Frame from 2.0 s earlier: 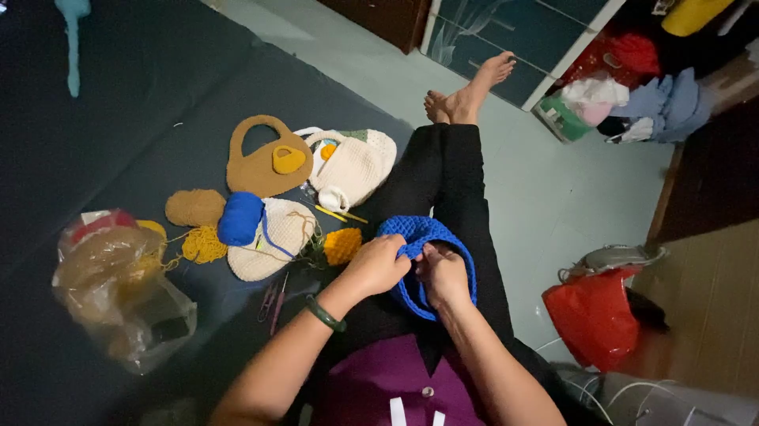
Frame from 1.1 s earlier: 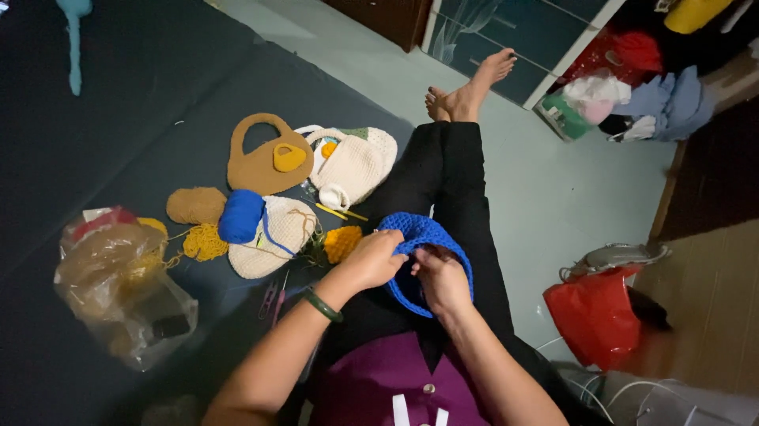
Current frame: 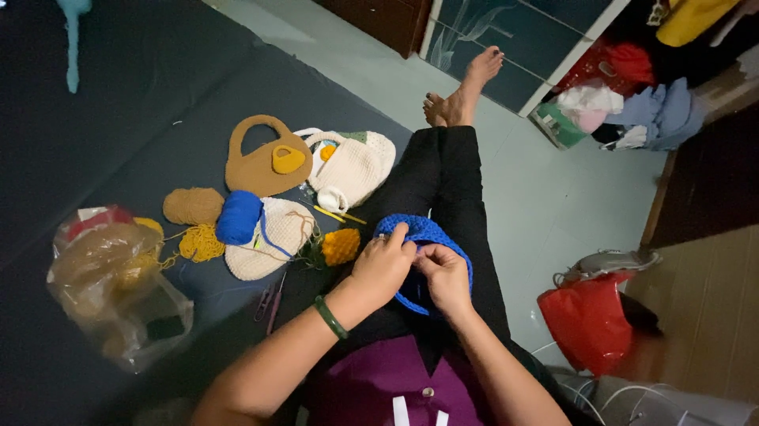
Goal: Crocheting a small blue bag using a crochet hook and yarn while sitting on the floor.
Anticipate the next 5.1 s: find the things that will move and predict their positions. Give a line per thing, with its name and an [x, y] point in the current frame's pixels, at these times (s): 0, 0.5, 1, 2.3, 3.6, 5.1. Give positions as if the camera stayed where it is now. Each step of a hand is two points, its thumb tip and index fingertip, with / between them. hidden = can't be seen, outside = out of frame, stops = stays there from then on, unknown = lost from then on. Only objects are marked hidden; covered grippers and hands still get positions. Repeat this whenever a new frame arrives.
blue crocheted bag: [425, 251] [424, 253] [425, 253] [424, 255] [431, 263] [439, 278]
left hand: [409, 248]/[404, 253] [406, 251]/[405, 252] [408, 255]/[405, 255] [402, 255]/[404, 248] [432, 297]/[429, 278] [432, 324]/[426, 254]
right hand: [414, 258]/[412, 257] [411, 257]/[409, 259] [411, 258]/[410, 260] [404, 265]/[405, 275] [441, 285]/[431, 284] [445, 316]/[441, 306]

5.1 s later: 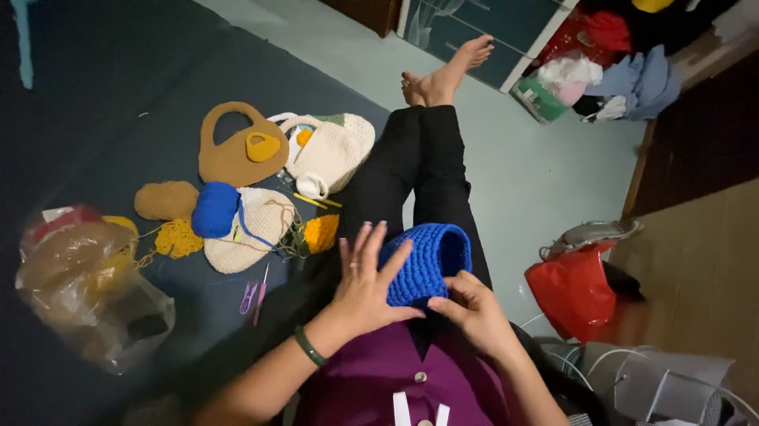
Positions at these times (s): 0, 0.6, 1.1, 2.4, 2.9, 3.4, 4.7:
blue crocheted bag: [425, 265] [420, 280] [389, 280] [406, 266] [411, 269] [415, 256] [422, 265]
left hand: [420, 311]/[411, 242] [399, 314]/[412, 261] [365, 312]/[355, 299] [415, 312]/[411, 295] [377, 320]/[391, 299] [370, 279]/[395, 213] [367, 279]/[373, 260]
right hand: [433, 303]/[428, 293] [443, 320]/[444, 297] [439, 276]/[431, 243] [444, 262]/[455, 266] [453, 284]/[465, 272] [454, 285]/[467, 218] [466, 290]/[473, 280]

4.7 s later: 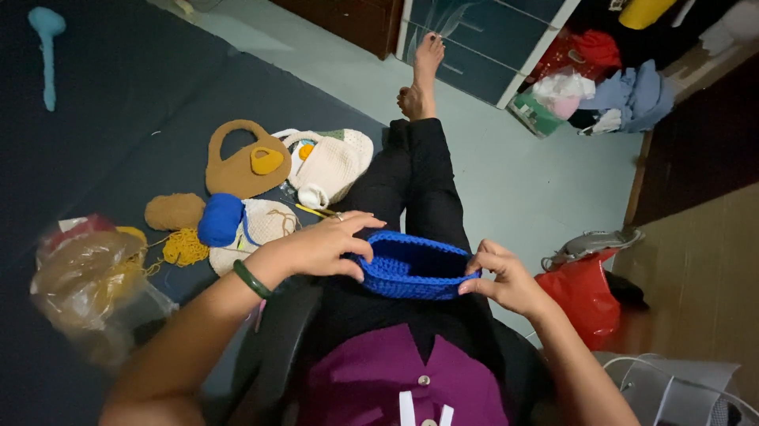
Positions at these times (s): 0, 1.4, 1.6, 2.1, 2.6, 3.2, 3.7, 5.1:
blue crocheted bag: [415, 266] [410, 250] [409, 238] [411, 246] [409, 251] [413, 254] [412, 290] [414, 297]
left hand: [362, 281]/[368, 263] [388, 222]/[388, 214] [392, 201]/[389, 197] [392, 207]/[393, 209] [387, 243]/[391, 225] [385, 252]/[385, 221] [368, 301]/[362, 300] [376, 271]/[380, 273]
right hand: [459, 289]/[465, 279] [453, 232]/[453, 220] [452, 212]/[451, 207] [455, 224]/[455, 218] [451, 242]/[445, 234] [451, 253]/[448, 248] [466, 321]/[453, 306] [468, 302]/[468, 262]

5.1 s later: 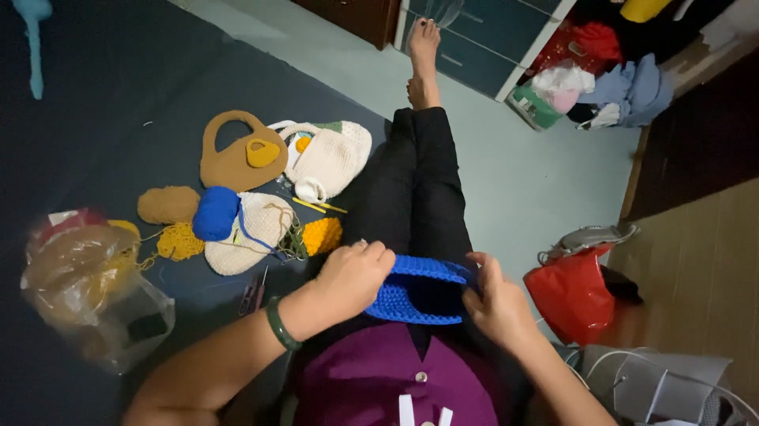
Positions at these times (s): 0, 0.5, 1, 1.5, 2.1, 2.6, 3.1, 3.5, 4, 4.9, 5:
blue crocheted bag: [417, 290] [415, 305] [415, 305] [399, 309] [404, 318] [389, 316] [391, 317] [388, 314] [389, 311] [394, 317] [394, 317]
loose strand of blue yarn: hidden hidden hidden hidden hidden hidden hidden hidden [218, 276] [236, 260] [287, 255]
left hand: [380, 264]/[383, 265] [378, 307]/[379, 301] [382, 325]/[380, 312] [324, 280]/[345, 276] [227, 275]/[228, 275] [237, 359]/[232, 369] [252, 249]/[252, 248] [258, 236]/[261, 235] [206, 279]/[195, 269] [252, 246]/[240, 247] [306, 250]/[295, 251]
right hand: [471, 296]/[473, 256] [440, 324]/[446, 300] [411, 322]/[408, 304] [453, 319]/[442, 302] [439, 293]/[427, 287] [406, 284]/[405, 272] [398, 293]/[396, 279] [392, 291]/[392, 281] [395, 293]/[396, 285] [389, 301]/[381, 293] [381, 297]/[369, 293]

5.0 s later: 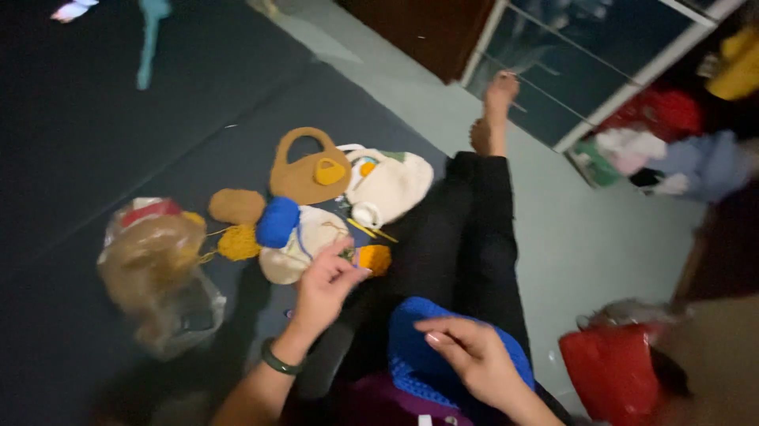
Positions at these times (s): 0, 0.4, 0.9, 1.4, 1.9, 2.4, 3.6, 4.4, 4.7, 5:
loose strand of blue yarn: [344, 278] [444, 316] [421, 300] [302, 271] [270, 268] [327, 270] [307, 290] hidden hidden hidden
left hand: [362, 276]/[352, 275] [443, 324]/[442, 321] [398, 302]/[400, 309] [283, 250]/[280, 257] [273, 273]/[266, 274] [329, 276]/[324, 273] [293, 285]/[304, 287] [344, 248]/[344, 252] [339, 264]/[337, 266] [314, 262]/[317, 264]
right hand: [434, 341]/[421, 334] [456, 333]/[454, 311] [447, 301]/[448, 297] [399, 268]/[395, 267] [383, 275]/[382, 266] [330, 268]/[329, 269] [503, 218]/[483, 198] [527, 232]/[547, 205] [512, 329]/[517, 281] [464, 390]/[443, 330]

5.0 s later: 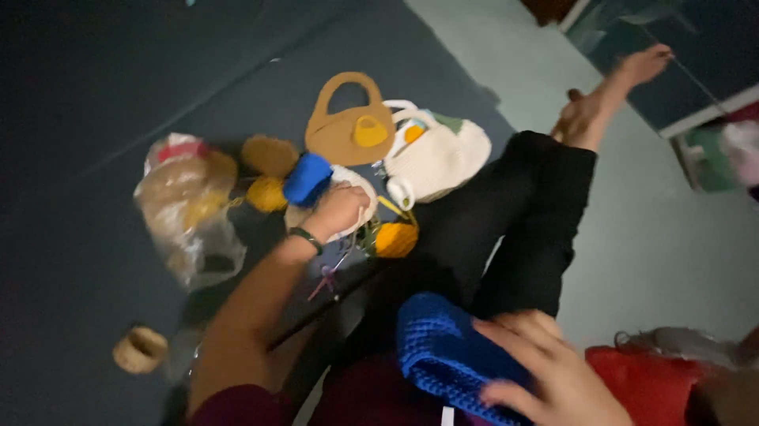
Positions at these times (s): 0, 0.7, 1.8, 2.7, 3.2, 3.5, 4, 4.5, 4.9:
blue crocheted bag: [463, 357] [471, 361] [498, 318] [501, 312] [498, 293] [513, 277] [499, 294] [499, 308] [499, 304]
pink-handled crochet hook: [328, 276] [333, 272] [519, 354] [532, 370] [515, 314] [541, 273] [500, 332] [519, 407] [514, 388]
left hand: [360, 207]/[363, 209] [321, 276]/[318, 275] [442, 289]/[470, 282] [451, 297]/[493, 262] [470, 279]/[482, 248] [501, 256]/[500, 226] [466, 293]/[480, 262] [452, 315]/[474, 293] [449, 305]/[479, 283]
right hand: [480, 396]/[477, 326] [444, 406]/[458, 326] [551, 381]/[563, 361] [550, 369]/[588, 329] [549, 343]/[571, 315] [580, 312]/[605, 282] [559, 336]/[602, 299] [544, 364]/[567, 339] [553, 348]/[568, 336]

